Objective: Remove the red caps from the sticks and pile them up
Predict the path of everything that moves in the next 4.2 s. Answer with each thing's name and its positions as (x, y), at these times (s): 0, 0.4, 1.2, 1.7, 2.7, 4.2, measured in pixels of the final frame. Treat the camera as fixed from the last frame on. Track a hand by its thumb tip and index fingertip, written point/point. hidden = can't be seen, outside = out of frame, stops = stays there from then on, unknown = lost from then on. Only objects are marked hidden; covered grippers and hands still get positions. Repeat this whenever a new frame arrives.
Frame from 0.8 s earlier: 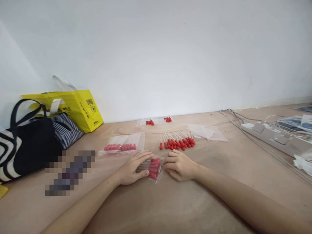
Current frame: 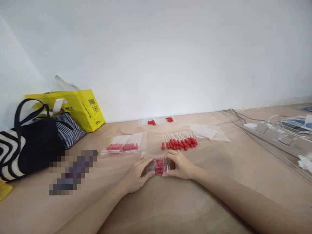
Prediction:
bunch of red-capped sticks: (159, 169) (161, 168) (169, 157) (197, 131) (189, 140) hidden
right hand: (163, 176)/(163, 163) (161, 177)/(165, 166) (169, 159)/(168, 157) (197, 132)/(196, 130) (190, 144)/(186, 139) (169, 162)/(165, 162)

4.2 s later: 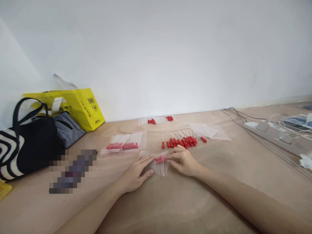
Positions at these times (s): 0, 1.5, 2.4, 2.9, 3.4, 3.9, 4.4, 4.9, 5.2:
clear zip bag: (156, 164) (155, 163) (155, 164) (181, 133) (204, 131) stops
clear zip bag: (132, 142) (132, 142) (132, 142) (132, 142) (132, 142) (133, 141) (151, 165) (150, 162) (151, 160)
bunch of red-capped sticks: (159, 159) (183, 135) hidden hidden hidden hidden hidden hidden hidden
left hand: (153, 171)/(155, 158) (150, 170)/(152, 158) (151, 172)/(155, 160) (146, 163)/(148, 152) (138, 151)/(136, 145) (138, 148)/(137, 151) (144, 177)/(147, 181) (140, 177)/(144, 173) (145, 171)/(144, 176)
right hand: (169, 161)/(165, 161) (185, 135)/(185, 135) (168, 158)/(160, 157) (189, 137)/(186, 136) (209, 134)/(210, 134) (183, 152)/(179, 150) (172, 164)/(165, 160) (165, 164)/(159, 157) (160, 178)/(157, 167)

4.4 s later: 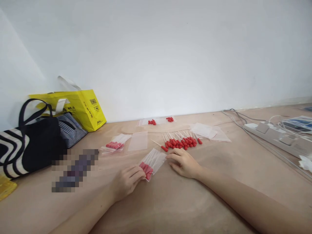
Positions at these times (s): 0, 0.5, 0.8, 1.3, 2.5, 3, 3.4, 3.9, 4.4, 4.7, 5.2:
clear zip bag: (152, 164) (151, 161) (152, 159) (152, 156) (154, 163) (153, 159) (151, 161) stops
left hand: (144, 176)/(147, 180) (140, 176)/(144, 172) (145, 170)/(145, 176) (152, 167)/(149, 174) (149, 166)/(154, 156) (145, 165)/(150, 156) (145, 166)/(149, 159) (145, 165)/(150, 161) stops
right hand: (172, 164)/(165, 159) (165, 164)/(159, 157) (160, 177)/(157, 166) (158, 168)/(156, 170) (165, 166)/(166, 168) (165, 166)/(168, 167) (160, 167)/(158, 158) (154, 171)/(159, 162) (154, 171)/(159, 164) (156, 170)/(159, 165) (159, 165)/(159, 165)

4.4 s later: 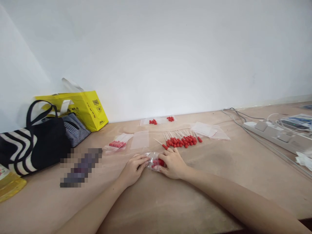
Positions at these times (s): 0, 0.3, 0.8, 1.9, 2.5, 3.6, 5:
bunch of red-capped sticks: (158, 162) (159, 159) (162, 158) (180, 130) (164, 144) hidden hidden
bunch of red-capped sticks: hidden hidden hidden (153, 162) (154, 161) (156, 160) (175, 152)
left hand: (147, 162)/(152, 159) (147, 162)/(152, 159) (146, 162)/(151, 159) (141, 162)/(146, 158) (142, 162)/(147, 158) (146, 163)/(150, 158) (146, 163)/(150, 158)
right hand: (155, 168)/(160, 161) (157, 166)/(160, 162) (160, 162)/(160, 162) (179, 131)/(178, 130) (161, 149)/(162, 142) (158, 168)/(159, 158) (176, 155)/(173, 152)

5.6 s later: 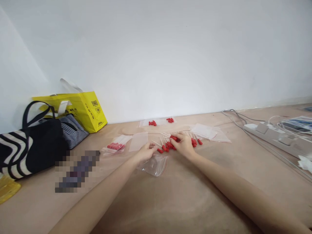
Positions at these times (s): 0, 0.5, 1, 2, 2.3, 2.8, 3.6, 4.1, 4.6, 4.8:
clear zip bag: (153, 165) (153, 165) (153, 165) (201, 130) (203, 131) stops
clear zip bag: (119, 143) (119, 143) (119, 143) (119, 143) (119, 143) (133, 154) (167, 183) (160, 188) (154, 179) (154, 179)
bunch of red-capped sticks: (172, 138) (164, 141) hidden hidden hidden hidden hidden hidden hidden hidden
left hand: (158, 147)/(157, 147) (161, 139)/(160, 137) (162, 142)/(161, 139) (167, 152)/(160, 139) (158, 149)/(154, 140) unknown
right hand: (172, 139)/(170, 137) (161, 140)/(162, 140) (166, 171)/(158, 163) (211, 132)/(209, 131) (209, 136)/(207, 131) (185, 146)/(182, 145) (166, 165)/(164, 161) (164, 168)/(167, 165) (165, 167)/(168, 170) (166, 165)/(171, 171)

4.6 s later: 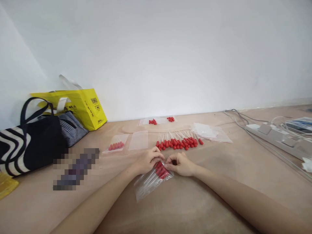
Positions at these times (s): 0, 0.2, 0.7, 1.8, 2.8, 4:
clear zip bag: (154, 179) (153, 179) (153, 179) (153, 177) (157, 169) (157, 169)
bunch of red-capped sticks: hidden hidden hidden hidden (160, 168) (183, 144)
left hand: (160, 158)/(165, 161) (162, 161)/(165, 164) (162, 162)/(163, 165) (161, 162)/(162, 166) (156, 177)/(159, 155) (155, 172)/(158, 159)

